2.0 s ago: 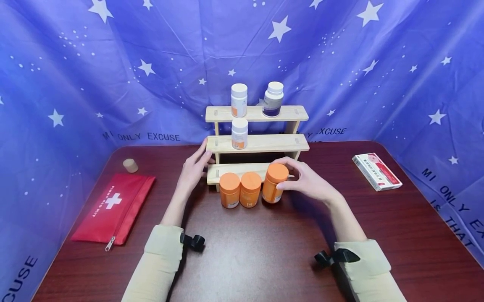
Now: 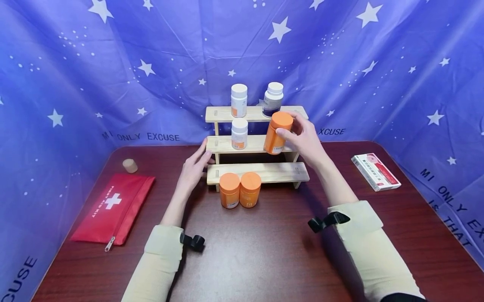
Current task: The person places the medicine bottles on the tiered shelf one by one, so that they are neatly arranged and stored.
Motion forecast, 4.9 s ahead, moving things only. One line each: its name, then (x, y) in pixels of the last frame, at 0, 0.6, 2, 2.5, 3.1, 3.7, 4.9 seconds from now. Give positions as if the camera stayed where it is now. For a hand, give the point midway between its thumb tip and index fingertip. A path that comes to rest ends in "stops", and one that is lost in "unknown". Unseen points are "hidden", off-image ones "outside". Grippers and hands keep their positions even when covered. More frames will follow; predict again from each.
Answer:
right hand: (281, 122) (275, 117) (281, 122) (287, 129) (281, 146) (265, 163) (250, 187)

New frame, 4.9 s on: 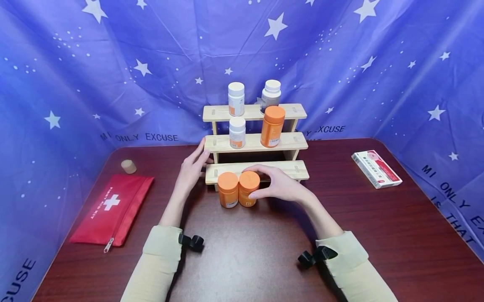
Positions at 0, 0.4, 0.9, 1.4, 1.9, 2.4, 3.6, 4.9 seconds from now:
short orange medicine bottle: (249, 189) (249, 189) (249, 189) (253, 186) (256, 180) (256, 171) (238, 161) (238, 162)
right hand: (248, 186) (248, 187) (250, 186) (253, 181) (256, 174) (257, 162) (238, 156) (241, 153)

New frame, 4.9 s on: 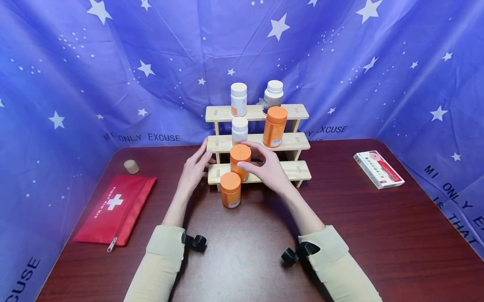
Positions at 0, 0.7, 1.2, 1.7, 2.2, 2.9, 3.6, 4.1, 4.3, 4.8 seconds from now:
short orange medicine bottle with white label: (231, 190) (231, 190) (231, 190) (231, 190) (230, 190) (230, 190) (228, 194) (229, 196) (230, 196) (241, 195)
right hand: (243, 153) (256, 157) (250, 175) (240, 187) (236, 188) (234, 188) (233, 190) (233, 192) (235, 192) (244, 190)

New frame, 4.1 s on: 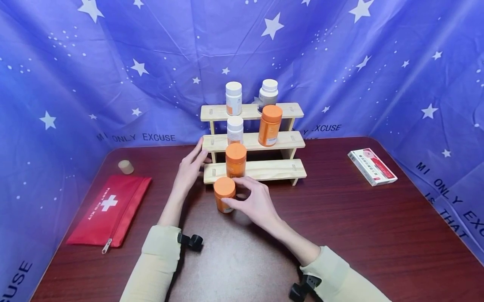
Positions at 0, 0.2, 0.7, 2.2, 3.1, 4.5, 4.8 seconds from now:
short orange medicine bottle with white label: (225, 195) (226, 196) (236, 194) (266, 166) (271, 159) stops
right hand: (229, 191) (230, 191) (240, 189) (273, 159) (276, 152) stops

